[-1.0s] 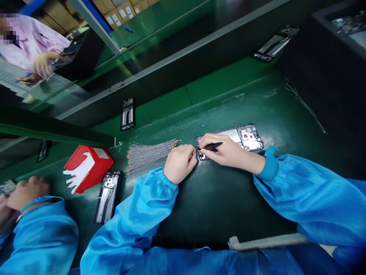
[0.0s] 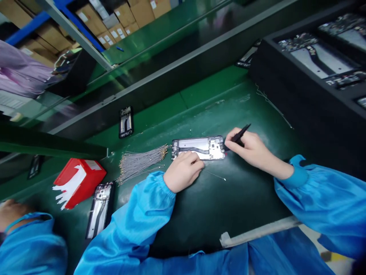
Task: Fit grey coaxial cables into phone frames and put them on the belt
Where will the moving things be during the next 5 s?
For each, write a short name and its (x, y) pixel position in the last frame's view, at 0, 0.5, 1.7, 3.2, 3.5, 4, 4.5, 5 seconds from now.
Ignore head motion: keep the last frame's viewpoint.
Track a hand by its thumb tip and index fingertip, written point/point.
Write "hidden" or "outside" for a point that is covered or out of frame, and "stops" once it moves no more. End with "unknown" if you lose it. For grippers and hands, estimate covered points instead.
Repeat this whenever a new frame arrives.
black tweezers: (239, 135) (241, 148) (238, 148) (235, 145) (224, 152) (220, 152) (216, 151) (217, 150)
left hand: (201, 167)/(201, 168) (209, 166)/(207, 168) (203, 165)/(203, 167) (208, 162)/(207, 164) (209, 158)/(210, 161) (209, 161)/(215, 161) (210, 166)/(218, 162) (200, 163)/(210, 161)
right hand: (228, 141)/(229, 143) (226, 155)/(226, 154) (226, 153)/(226, 154) (226, 150)/(220, 151) (221, 155)/(208, 144) (222, 154)/(214, 147) stops

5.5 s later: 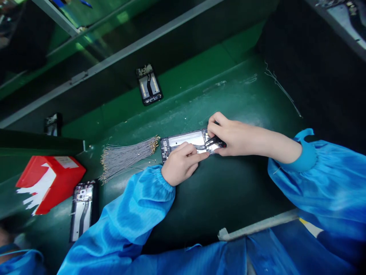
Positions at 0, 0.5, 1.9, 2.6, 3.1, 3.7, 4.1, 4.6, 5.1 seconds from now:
black tweezers: (213, 141) (212, 141) (206, 141) (200, 146) (204, 148) (210, 108) (208, 124) (204, 144) (201, 162)
black and silver phone frame: (188, 144) (187, 144) (186, 147) (186, 147) (187, 147) (196, 140) (140, 75) stops
black and silver phone frame: (149, 84) (149, 84) (149, 84) (149, 84) (149, 84) (149, 84) (183, 60) (194, 71) (210, 130)
left hand: (198, 157)/(209, 155) (202, 160)/(210, 156) (197, 154)/(202, 155) (194, 153)/(196, 157) (195, 160)/(198, 164) (193, 151)/(194, 124) (151, 89)/(142, 73) (165, 177)/(168, 171) (171, 155)/(175, 156)
right hand: (219, 148)/(213, 139) (216, 148)/(212, 138) (211, 148)/(206, 139) (209, 148)/(201, 136) (210, 149)/(202, 139) (203, 114)/(205, 108) (191, 84)/(195, 73) (194, 96)/(203, 84) (195, 155)/(196, 152)

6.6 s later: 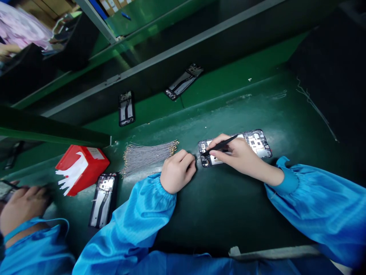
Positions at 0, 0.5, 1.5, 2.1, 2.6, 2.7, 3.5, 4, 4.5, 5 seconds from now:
black tweezers: (221, 144) (221, 144) (216, 160) (277, 148) (275, 161) (275, 161) (270, 163) (267, 178) (248, 160) (243, 159)
black and silver phone frame: (235, 147) (235, 147) (238, 149) (219, 152) (220, 151) (221, 151) (221, 150) (221, 151) (224, 157) (224, 156)
thin grey coaxial cable: (197, 157) (197, 157) (198, 159) (217, 178) (231, 168) (231, 168) (233, 168) (231, 168) hidden hidden
left hand: (193, 161)/(194, 164) (193, 161)/(194, 164) (194, 162)/(194, 165) (213, 176)/(209, 177) (226, 169)/(223, 169) (227, 169)/(224, 169) (229, 170)/(225, 171) (228, 169)/(224, 169) (233, 163)/(231, 165) (232, 172)/(238, 170)
right hand: (212, 152)/(210, 150) (211, 152)/(209, 150) (209, 162)/(205, 162) (262, 154)/(261, 152) (256, 167)/(253, 164) (256, 168)/(253, 165) (253, 169)/(250, 165) (252, 178)/(248, 177) (245, 163)/(230, 147) (246, 163)/(235, 152)

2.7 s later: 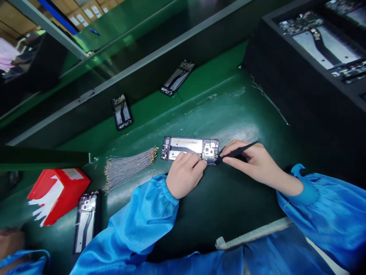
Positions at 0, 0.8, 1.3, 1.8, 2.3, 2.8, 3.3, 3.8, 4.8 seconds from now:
black tweezers: (239, 151) (236, 153) (234, 167) (221, 154) (217, 154) (210, 154) (213, 153) (207, 153) (200, 150)
left hand: (204, 166)/(203, 166) (206, 166)/(204, 168) (205, 165)/(203, 166) (209, 159)/(208, 161) (209, 167)/(215, 165) (208, 169)/(216, 165) (199, 165)/(208, 163) (198, 166)/(208, 164) (195, 167)/(204, 169)
right hand: (225, 160)/(223, 157) (223, 161)/(220, 159) (223, 170)/(219, 170) (219, 157)/(204, 145) (220, 157)/(209, 149) (219, 156)/(210, 152) (218, 157)/(212, 151) (216, 155)/(209, 150) (210, 157)/(205, 146)

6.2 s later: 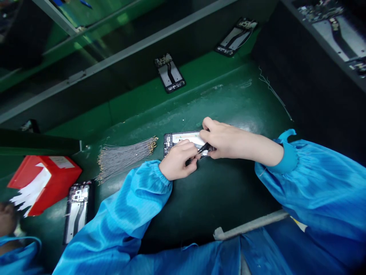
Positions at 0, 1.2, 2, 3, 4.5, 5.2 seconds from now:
black tweezers: (204, 148) hidden hidden (195, 133) (252, 114) (240, 146)
black and silver phone frame: (190, 144) (131, 85) (168, 71) stops
black and silver phone frame: (169, 73) (177, 62) (201, 97) (208, 138) (209, 140) (192, 140)
thin grey coaxial cable: hidden hidden hidden (178, 143) (188, 167) (208, 154)
left hand: (194, 158)/(196, 163) (143, 113)/(137, 99) (153, 157)/(154, 158) (177, 145)/(179, 147) (180, 158)/(185, 157) (204, 156)/(203, 158)
right hand: (211, 151)/(206, 143) (188, 92)/(192, 87) (198, 128)/(204, 119) (187, 139)/(183, 138) (237, 121)/(239, 122) (227, 152)/(225, 149)

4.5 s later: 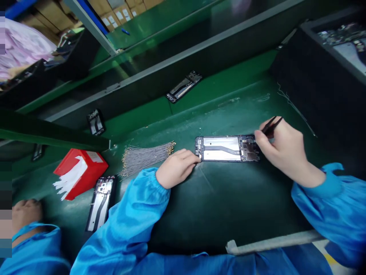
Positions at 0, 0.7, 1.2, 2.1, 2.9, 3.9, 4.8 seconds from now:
black tweezers: (271, 127) (258, 157) (256, 156) (256, 164) (242, 153) (237, 152) (234, 150)
black and silver phone frame: (227, 148) (205, 148) (205, 148) (205, 148) (208, 151) stops
thin grey coaxial cable: (202, 173) (224, 162) (224, 163) (225, 163) hidden hidden hidden
left hand: (195, 163)/(201, 163) (219, 164)/(218, 166) (222, 165)/(219, 166) (222, 164)/(219, 167) (226, 162)/(225, 163) (225, 168)/(232, 166) (214, 164)/(225, 164)
right hand: (255, 133)/(257, 134) (244, 161)/(242, 159) (242, 162)/(238, 158) (242, 168)/(237, 165) (240, 154)/(225, 146) (235, 157)/(223, 144) (233, 157)/(225, 145)

